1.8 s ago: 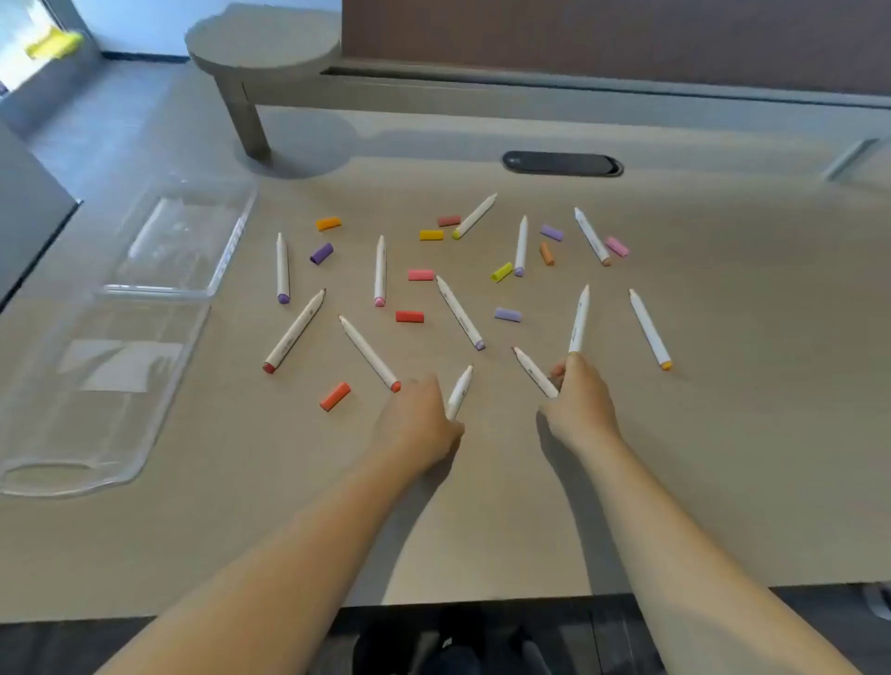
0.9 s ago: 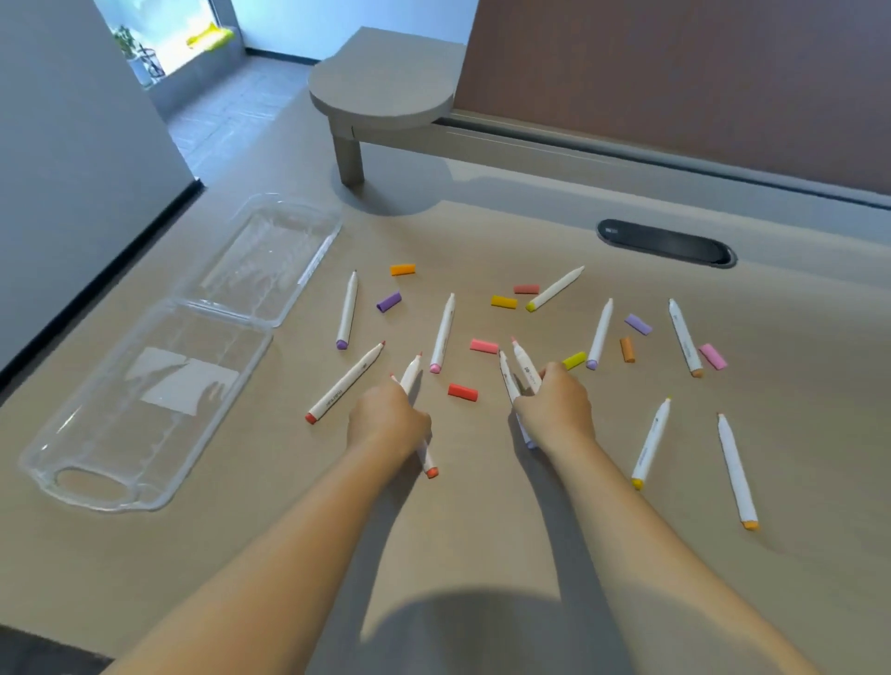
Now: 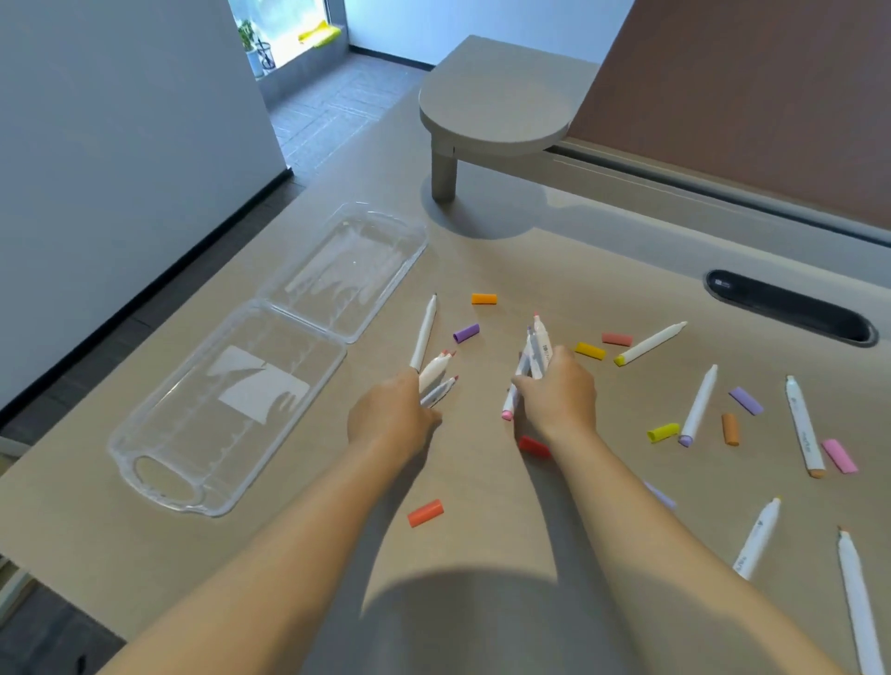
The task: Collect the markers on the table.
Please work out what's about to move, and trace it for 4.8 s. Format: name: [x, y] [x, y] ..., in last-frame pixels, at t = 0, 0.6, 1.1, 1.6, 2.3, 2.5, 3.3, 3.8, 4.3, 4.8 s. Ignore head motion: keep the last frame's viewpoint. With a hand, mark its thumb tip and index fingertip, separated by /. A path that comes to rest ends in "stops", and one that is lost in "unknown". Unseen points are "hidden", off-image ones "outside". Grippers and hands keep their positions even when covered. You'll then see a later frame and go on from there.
white marker with brown-orange end: [805, 426] [805, 426] [805, 426] [805, 426] [802, 423] [802, 422] hidden hidden hidden outside
white marker with lilac end: [699, 405] [699, 405] [699, 405] [699, 405] [699, 405] [699, 405] hidden hidden hidden outside
white marker with yellow end: [753, 547] [753, 547] [753, 547] [753, 547] [753, 547] [753, 547] [753, 547] [752, 551] [785, 533] outside
white marker with orange end: [859, 605] [859, 605] [859, 605] [859, 605] [859, 605] [859, 605] [859, 605] [848, 605] outside outside
left hand: [433, 403]/[412, 383] [420, 359]/[404, 360] [426, 332]/[415, 330] [541, 297]/[533, 298] [632, 365]/[620, 364] [672, 374]/[664, 377] [708, 385]/[697, 382] [753, 538]/[734, 523] [796, 511]/[783, 509] outside/[881, 430]
right hand: [524, 369]/[539, 362] [523, 359]/[534, 355] [554, 342]/[562, 338] [642, 332]/[663, 335] [778, 396]/[787, 387] [826, 421]/[836, 417] [826, 407]/[836, 400] [859, 581]/[875, 575] outside outside

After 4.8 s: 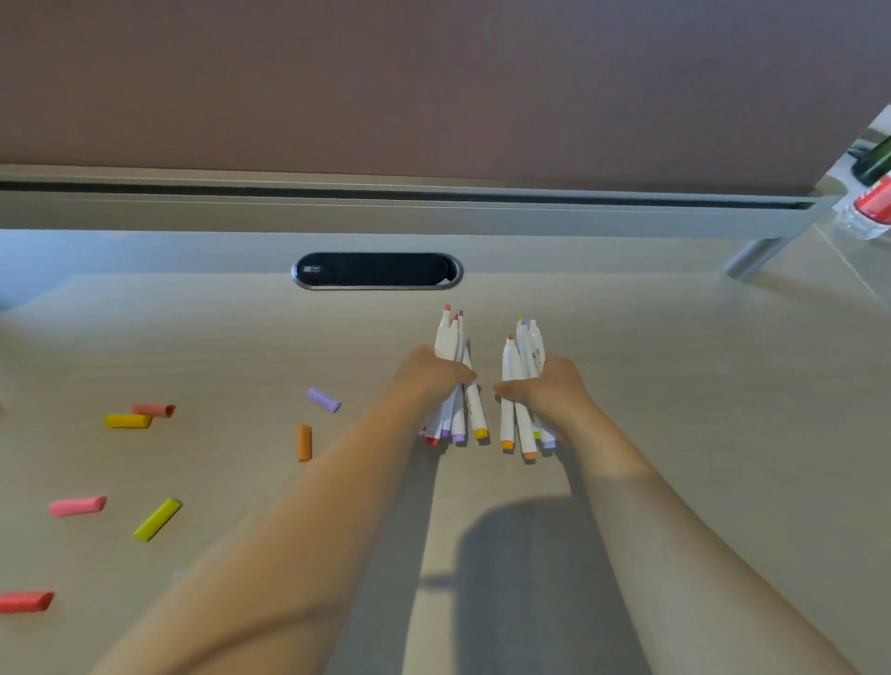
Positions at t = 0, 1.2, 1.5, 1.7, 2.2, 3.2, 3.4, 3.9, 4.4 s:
white marker with brown-orange end: [523, 406] [502, 389] stops
pink cap: [403, 423] [403, 423] [403, 423] [403, 423] [390, 414] hidden hidden [285, 408] [185, 561]
left hand: [477, 372]/[456, 370] [462, 365]/[436, 358] [436, 367]/[415, 352] [403, 359]/[394, 340] [307, 421]/[300, 414] [233, 414]/[245, 407] [217, 433]/[199, 423] [184, 496]/[169, 480] [3, 560]/[25, 543]
right hand: [490, 384]/[503, 371] [498, 379]/[522, 370] [512, 382]/[530, 374] [514, 369]/[527, 345] [396, 412]/[397, 415] [349, 385]/[358, 381] [311, 393]/[323, 398] [290, 415]/[290, 416] [156, 596]/[183, 586]

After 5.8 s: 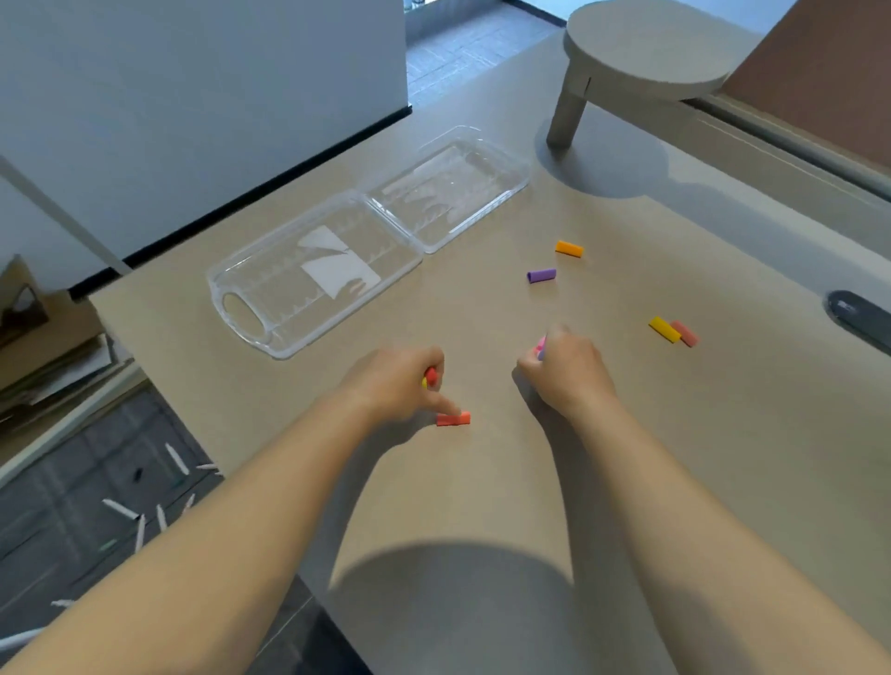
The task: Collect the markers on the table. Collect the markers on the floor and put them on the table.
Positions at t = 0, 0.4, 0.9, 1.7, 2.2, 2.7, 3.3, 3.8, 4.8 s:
yellow cap: [664, 330] [664, 330] [664, 330] [641, 312] hidden hidden hidden [841, 511] outside
red-orange cap: [452, 419] [465, 408] [583, 332] hidden hidden hidden [762, 428] hidden hidden
pink cap: [540, 347] [558, 346] [717, 325] [662, 294] [656, 291] [692, 294] [874, 488] [869, 512] outside
left hand: [458, 407]/[428, 387] [473, 406]/[450, 398] [587, 334]/[575, 337] [551, 280]/[549, 271] [569, 253]/[560, 238] [572, 262]/[561, 262] [765, 437]/[759, 436] [809, 501]/[811, 461] [628, 288]/[624, 291]
right hand: [538, 349]/[541, 352] [530, 349]/[548, 349] [678, 327]/[689, 331] [639, 315]/[652, 314] [650, 313]/[651, 307] [672, 319]/[675, 312] [835, 497]/[844, 496] [821, 501]/[831, 483] [722, 333]/[708, 325]

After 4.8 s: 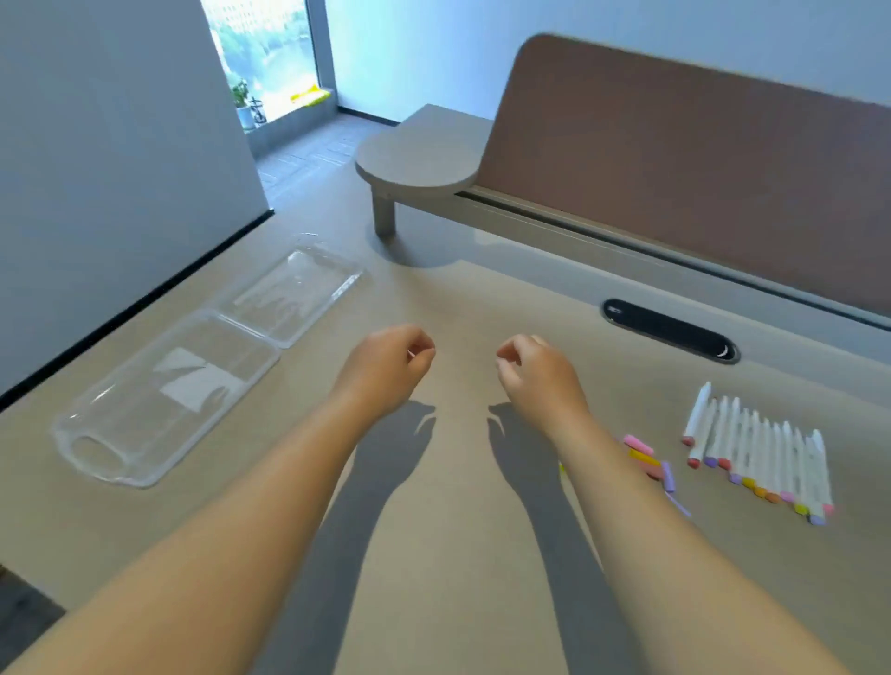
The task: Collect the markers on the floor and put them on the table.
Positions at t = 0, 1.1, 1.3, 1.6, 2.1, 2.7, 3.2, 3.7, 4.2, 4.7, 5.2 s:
left hand: [427, 341]/[430, 343] outside outside outside outside outside outside outside outside outside outside
right hand: [504, 356]/[499, 352] outside outside outside outside outside outside outside outside outside outside

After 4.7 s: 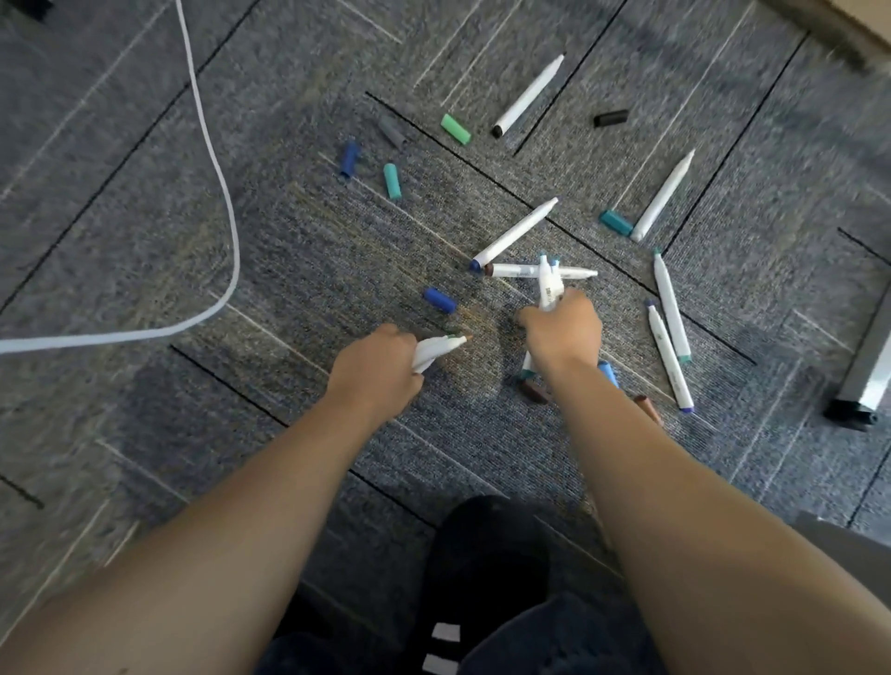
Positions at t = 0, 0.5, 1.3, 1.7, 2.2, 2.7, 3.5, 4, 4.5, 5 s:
white marker with gray end: [418, 359] [430, 255] hidden hidden hidden hidden hidden hidden hidden hidden
white marker with teal end: [539, 327] [552, 276] hidden hidden hidden hidden hidden hidden hidden hidden
white marker with indigo end: [670, 358] [670, 358] [670, 358] [670, 358] [670, 373] [621, 293] [528, 145] [516, 99] outside hidden
white marker with black end: [528, 96] [528, 96] [528, 96] [528, 96] [528, 96] [528, 96] [544, 91] [547, 101] outside hidden
white marker with pale gray end: [663, 195] [663, 195] [663, 195] [663, 195] [663, 195] [663, 195] [653, 198] [631, 170] outside hidden
left hand: [428, 361]/[408, 345] [458, 226]/[437, 238] [567, 253]/[556, 241] [595, 279]/[581, 272] [682, 328]/[649, 320] [648, 254]/[628, 237] [560, 128]/[528, 112] [535, 116]/[518, 91] outside unknown
right hand: [525, 309]/[538, 308] [538, 247]/[546, 274] [669, 309]/[680, 301] [673, 321]/[685, 306] [738, 360]/[757, 361] [708, 286]/[738, 294] [645, 192]/[669, 195] [618, 160]/[643, 157] outside unknown

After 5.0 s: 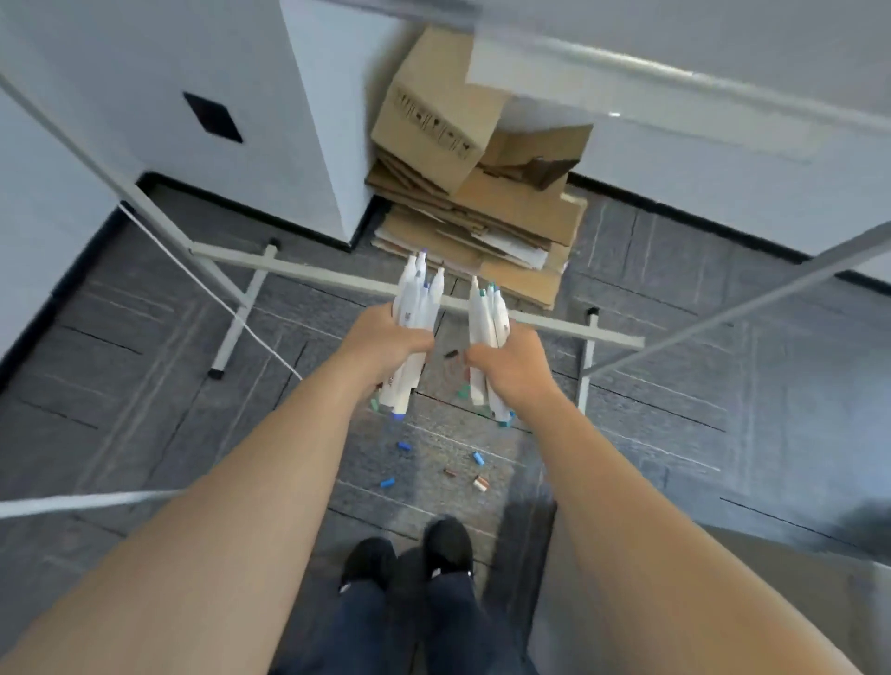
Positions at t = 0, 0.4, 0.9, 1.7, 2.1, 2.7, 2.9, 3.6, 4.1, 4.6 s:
white marker with indigo end: [411, 365] [725, 402] hidden outside hidden outside outside hidden hidden hidden
white marker with black end: [432, 313] [797, 360] hidden hidden hidden hidden hidden hidden hidden hidden
white marker with pale gray end: [476, 341] outside hidden hidden hidden hidden hidden hidden hidden hidden
left hand: [433, 344]/[430, 338] [881, 430]/[779, 345] unknown
right hand: [464, 357]/[474, 349] [873, 443]/outside unknown

